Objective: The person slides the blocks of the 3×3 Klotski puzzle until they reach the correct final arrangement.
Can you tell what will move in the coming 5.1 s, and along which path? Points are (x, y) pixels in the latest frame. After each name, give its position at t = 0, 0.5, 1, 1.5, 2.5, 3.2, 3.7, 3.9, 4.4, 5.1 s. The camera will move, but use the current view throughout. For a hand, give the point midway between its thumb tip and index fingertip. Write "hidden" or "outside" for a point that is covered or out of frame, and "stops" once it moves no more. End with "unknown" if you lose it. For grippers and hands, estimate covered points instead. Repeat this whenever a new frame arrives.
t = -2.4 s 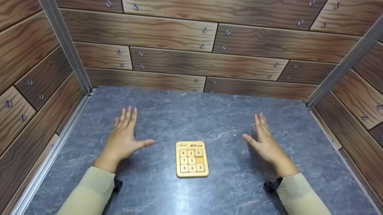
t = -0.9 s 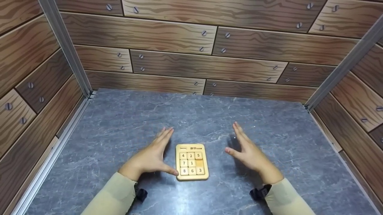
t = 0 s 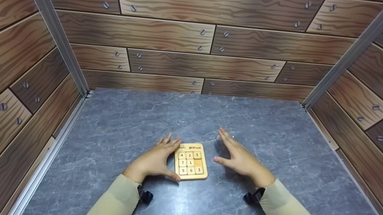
wooden number tile 5: (197, 155) (197, 155) (197, 155) (197, 155) hidden (197, 155) (198, 161) (198, 162) (198, 163) (197, 155)
right hand: (222, 145) (217, 149) (211, 153) (206, 160) unknown

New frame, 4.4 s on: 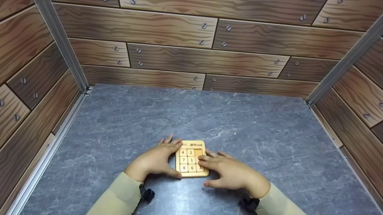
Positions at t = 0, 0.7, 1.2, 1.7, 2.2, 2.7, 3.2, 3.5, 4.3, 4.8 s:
wooden number tile 2: (191, 152) (191, 152) (191, 152) (191, 152) (191, 152) (190, 153) (191, 160) stops
wooden number tile 5: (199, 160) (199, 153) stops
right hand: (206, 173) (205, 167) (199, 173) (204, 174) (202, 169) (197, 169) (199, 174) (204, 165) stops

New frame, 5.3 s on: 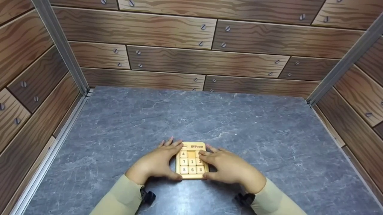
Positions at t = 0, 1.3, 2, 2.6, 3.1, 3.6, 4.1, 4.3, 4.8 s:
wooden number tile 1: (200, 162) hidden hidden (199, 162) (192, 162) stops
wooden number tile 2: (192, 162) (192, 161) (192, 154) stops
wooden number tile 5: (199, 154) (199, 154) (199, 154) (199, 154) (199, 154) (199, 154) (200, 161) stops
right hand: (205, 166) (200, 173) (201, 167) (205, 174) (198, 176) (203, 167) (205, 175) (205, 172) (197, 165)

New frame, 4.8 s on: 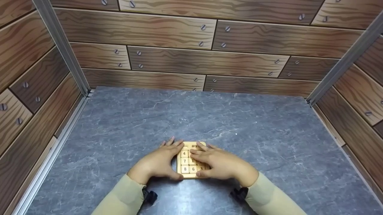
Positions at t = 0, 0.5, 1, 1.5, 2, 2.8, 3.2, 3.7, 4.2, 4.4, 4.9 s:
wooden number tile 1: (193, 161) (193, 161) (192, 160) (192, 154) (192, 153) (192, 153) (192, 153) (192, 153) (192, 153) (192, 153) (198, 154)
wooden number tile 2: (193, 153) (200, 153) (199, 153) (199, 153) (199, 153) (199, 153) (200, 154) (200, 155) (200, 160) hidden hidden
wooden number tile 5: (200, 161) (201, 161) hidden hidden hidden (196, 161) (193, 161) stops
right hand: (198, 165) (205, 165) (200, 173) (199, 166) (204, 167) (202, 173) (201, 169) (205, 170) (204, 170) (200, 164) (202, 164)

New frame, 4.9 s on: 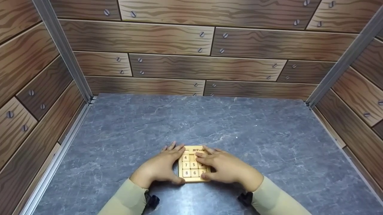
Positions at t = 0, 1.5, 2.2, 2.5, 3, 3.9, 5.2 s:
wooden number tile 4: (186, 158) (193, 157) stops
wooden number tile 8: (187, 173) (187, 173) (187, 173) (187, 173) (187, 173) (187, 166) (186, 165)
right hand: (203, 167) (199, 167) (193, 174) (194, 170) (195, 175) (196, 176) (194, 185)

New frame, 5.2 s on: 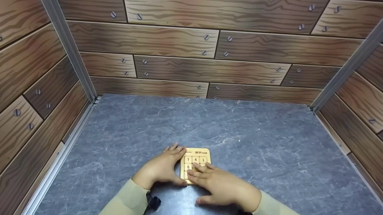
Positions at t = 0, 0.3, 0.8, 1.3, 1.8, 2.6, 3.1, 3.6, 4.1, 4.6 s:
wooden number tile 2: hidden hidden (204, 167) (204, 167) (204, 168) (204, 175) (204, 175) (204, 175) (204, 175) hidden
wooden number tile 3: hidden hidden (204, 176) (197, 175) stops
right hand: (196, 188) (200, 185) (213, 189) (207, 189) (209, 178) (210, 179) (210, 171) (210, 177) (204, 165) (204, 169)

